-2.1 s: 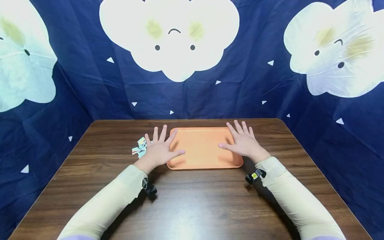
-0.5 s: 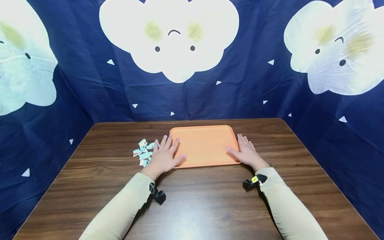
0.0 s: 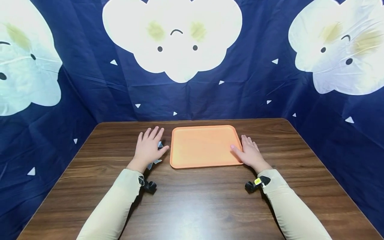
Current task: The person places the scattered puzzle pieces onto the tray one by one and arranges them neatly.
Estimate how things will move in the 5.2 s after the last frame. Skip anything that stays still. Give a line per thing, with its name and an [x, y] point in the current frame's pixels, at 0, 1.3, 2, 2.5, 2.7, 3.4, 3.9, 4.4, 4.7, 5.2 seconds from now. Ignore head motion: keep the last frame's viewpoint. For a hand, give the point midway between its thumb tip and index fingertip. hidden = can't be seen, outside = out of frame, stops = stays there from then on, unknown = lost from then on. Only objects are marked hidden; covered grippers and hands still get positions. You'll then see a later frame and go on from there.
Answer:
light blue puzzle piece with yellow patch: hidden [143, 143] [145, 138] [156, 135] [162, 134] [178, 132] [184, 135] [186, 137] stops
left hand: [160, 138] [138, 143] [138, 138] [149, 135] [155, 134] [173, 132] [178, 135] [180, 138] stops

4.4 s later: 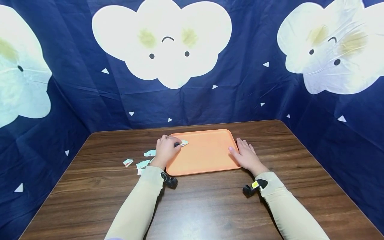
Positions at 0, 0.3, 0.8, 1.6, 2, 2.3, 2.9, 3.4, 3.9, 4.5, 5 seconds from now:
light blue puzzle piece with dark dot: [150, 153] [150, 153] [150, 153] [150, 153] [150, 153] [152, 153] [152, 153] [153, 150] [157, 148] [164, 144] [171, 143]
left hand: [176, 145] [176, 145] [176, 144] [156, 140] [148, 146] [147, 149] [147, 153] [147, 152] [151, 149] [159, 145] [168, 143]

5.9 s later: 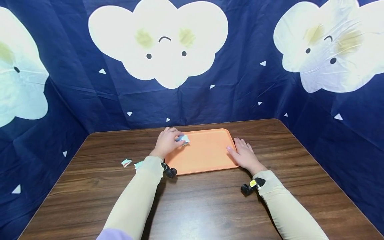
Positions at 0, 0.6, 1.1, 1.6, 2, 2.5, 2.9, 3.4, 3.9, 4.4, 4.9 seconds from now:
light blue puzzle piece with dark dot: [183, 139] [190, 139] [195, 139] stops
left hand: [180, 139] [187, 138] [191, 139] [193, 141] [193, 141] [188, 137] [174, 139] [156, 140] [137, 147] [125, 158] [119, 162]

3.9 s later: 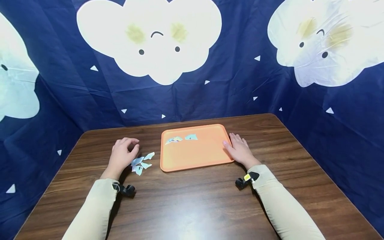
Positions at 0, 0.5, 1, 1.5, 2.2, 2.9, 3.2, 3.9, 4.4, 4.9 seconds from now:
light blue puzzle piece with red stripe: [122, 160] [123, 159] [121, 160] [122, 158] [126, 151] [144, 139] [150, 136] [163, 132] [172, 129] [180, 129]
left hand: [132, 144] [120, 155] [115, 160] [114, 160] [120, 152] [137, 140] [144, 137] [157, 131] [167, 128] [175, 129]

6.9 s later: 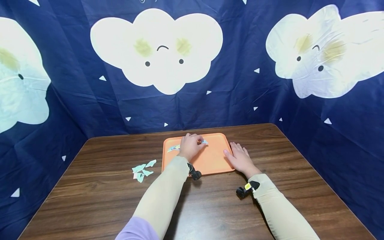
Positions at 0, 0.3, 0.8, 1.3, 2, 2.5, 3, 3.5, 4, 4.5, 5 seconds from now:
left hand: [200, 144] [202, 145] [201, 147] [201, 145] [196, 137] [181, 139] [163, 146] [153, 155] [144, 165] [142, 171] [142, 174]

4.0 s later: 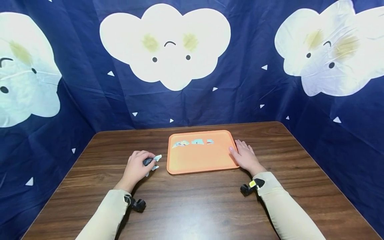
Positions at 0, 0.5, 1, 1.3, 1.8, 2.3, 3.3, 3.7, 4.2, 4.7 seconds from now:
narrow light blue puzzle piece: [155, 168] [154, 168] [154, 167] [155, 166] [157, 163] [161, 159] [178, 148] [185, 143] [195, 139] [207, 136]
left hand: [150, 159] [148, 165] [148, 168] [151, 168] [153, 165] [158, 160] [175, 148] [182, 144] [192, 139] [204, 137]

